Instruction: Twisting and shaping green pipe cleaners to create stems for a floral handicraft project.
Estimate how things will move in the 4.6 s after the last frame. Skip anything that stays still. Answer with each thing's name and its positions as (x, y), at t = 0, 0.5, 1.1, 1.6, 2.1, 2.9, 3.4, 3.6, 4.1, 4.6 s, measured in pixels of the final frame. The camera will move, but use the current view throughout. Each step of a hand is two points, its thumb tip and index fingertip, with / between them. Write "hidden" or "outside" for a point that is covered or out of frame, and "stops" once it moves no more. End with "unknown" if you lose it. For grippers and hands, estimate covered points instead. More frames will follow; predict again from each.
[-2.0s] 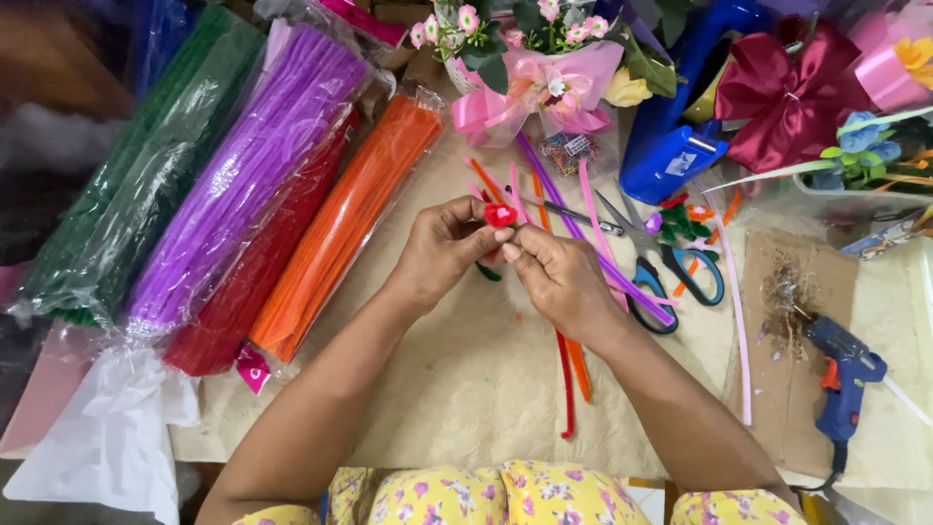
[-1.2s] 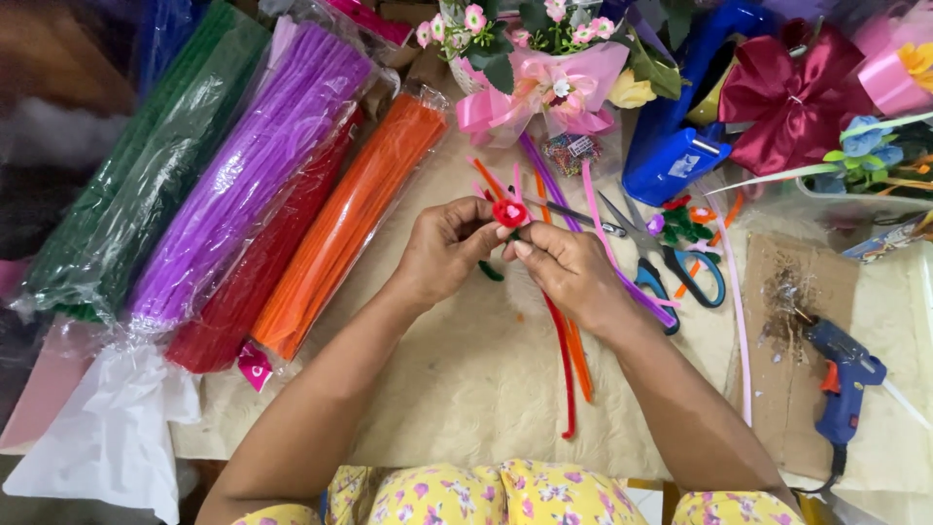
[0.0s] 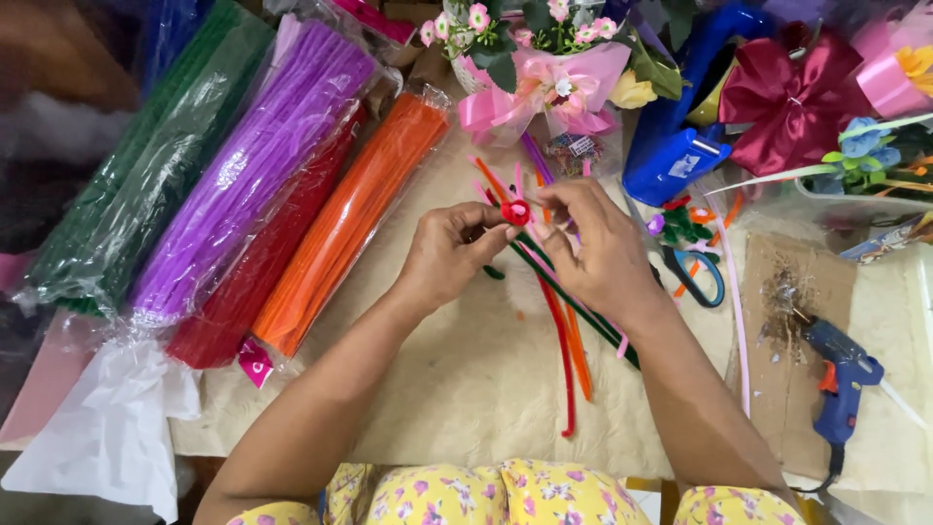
red pipe-cleaner flower with green stem: (515, 216) (523, 231) (520, 223) (517, 226) (510, 221) (502, 218) (504, 219) (503, 222) (522, 243) (521, 236)
left hand: (512, 233)/(515, 220) (520, 247)/(523, 238) (509, 223)/(517, 214) (504, 225)/(512, 216) (499, 222)/(505, 213) (496, 222)/(501, 216) (500, 223)/(510, 219) (500, 226)/(511, 220) (507, 248)/(517, 241) (502, 242)/(513, 240)
right hand: (546, 225)/(533, 194) (538, 232)/(529, 227) (571, 215)/(542, 207) (528, 232)/(526, 223) (526, 225)/(518, 210) (530, 222)/(507, 211) (523, 228)/(509, 218) (517, 230)/(503, 219) (533, 229)/(528, 228) (542, 228)/(536, 221)

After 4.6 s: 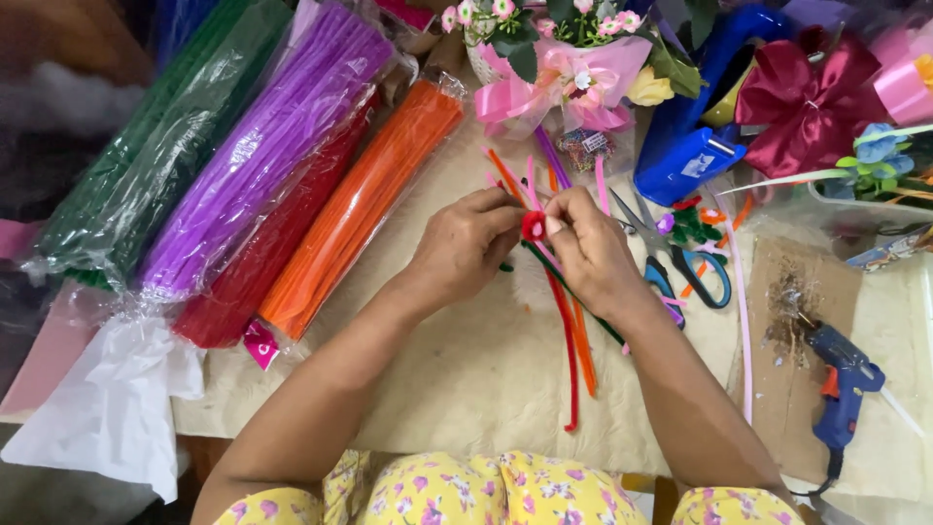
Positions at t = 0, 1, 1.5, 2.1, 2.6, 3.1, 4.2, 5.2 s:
red pipe-cleaner flower with green stem: (534, 227) (493, 171) (501, 170) (502, 167) (511, 170) (533, 190) (514, 168) (516, 176)
left hand: (514, 232)/(525, 231) (496, 185)/(507, 176) (508, 184)/(512, 169) (501, 188)/(506, 170) (505, 191)/(508, 173) (515, 205)/(522, 187) (510, 191)/(515, 173) (497, 190)/(503, 194)
right hand: (555, 220)/(549, 213) (527, 224)/(527, 215) (528, 193)/(524, 197) (556, 177)/(553, 176) (542, 223)/(531, 221) (531, 201)/(527, 207) (516, 201)/(516, 183) (507, 208)/(512, 206)

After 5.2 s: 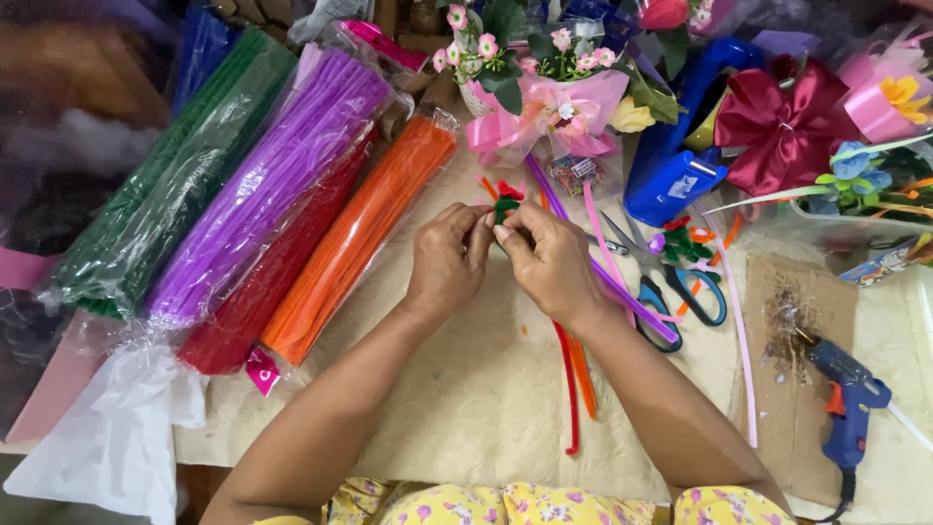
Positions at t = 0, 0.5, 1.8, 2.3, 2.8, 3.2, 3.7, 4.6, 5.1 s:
left hand: (489, 215)/(495, 219) (492, 235)/(498, 233) (507, 218)/(509, 237) (505, 228)/(507, 211) (506, 221)/(506, 209) (491, 211)/(499, 210) (494, 216)/(496, 207) (499, 224)/(505, 214) (498, 220)/(498, 205)
right hand: (500, 232)/(504, 230) (513, 253)/(522, 249) (512, 218)/(511, 215) (518, 221)/(511, 211) (514, 221)/(506, 223) (499, 224)/(492, 232) (504, 219)/(494, 222) (516, 221)/(513, 224) (507, 221)/(510, 221)

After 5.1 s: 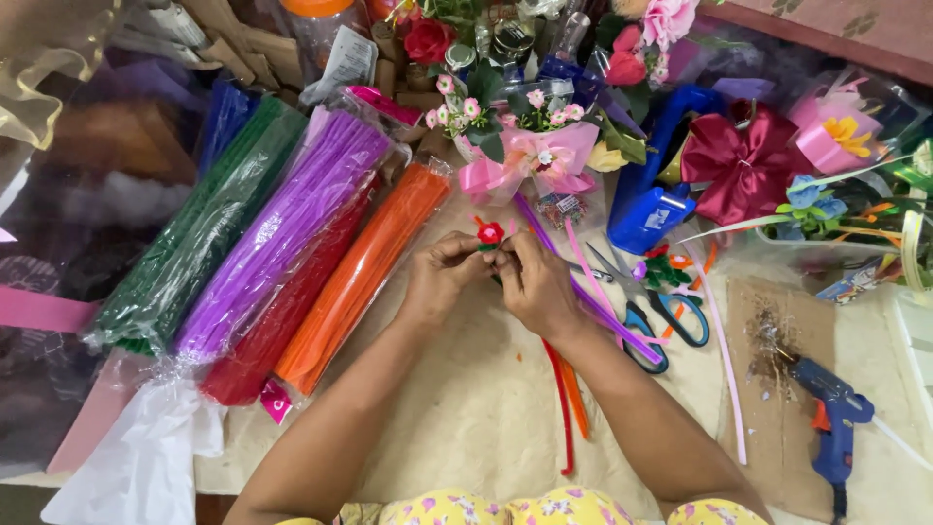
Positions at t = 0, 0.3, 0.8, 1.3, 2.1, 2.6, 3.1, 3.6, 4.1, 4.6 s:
red pipe-cleaner flower with green stem: (490, 239) (484, 245) (487, 241) (484, 240) (487, 235) (501, 221) (509, 222) (524, 230) stops
left hand: (489, 255)/(489, 241) (499, 260)/(492, 247) (495, 255)/(499, 246) (492, 253)/(490, 252) (493, 247)/(497, 247) (512, 232)/(510, 230) (513, 236)/(518, 236) (518, 245)/(522, 242) (523, 248)/(525, 232) (524, 243)/(528, 232)
right hand: (498, 255)/(501, 255) (503, 259)/(503, 259) (505, 258)/(505, 256) (504, 253)/(502, 261) (509, 246)/(508, 249) (530, 232)/(524, 238) (527, 236)/(522, 236) (534, 247)/(531, 252) stops

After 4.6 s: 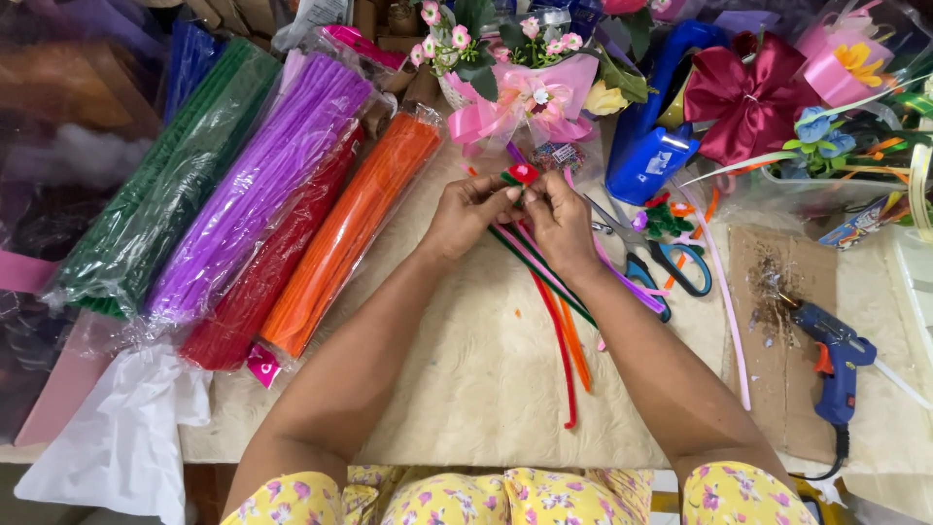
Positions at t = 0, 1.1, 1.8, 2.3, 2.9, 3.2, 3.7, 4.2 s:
red pipe-cleaner flower with green stem: (519, 176) (521, 174) (512, 173) (513, 169) (515, 166) (515, 173) (514, 173) (505, 163)

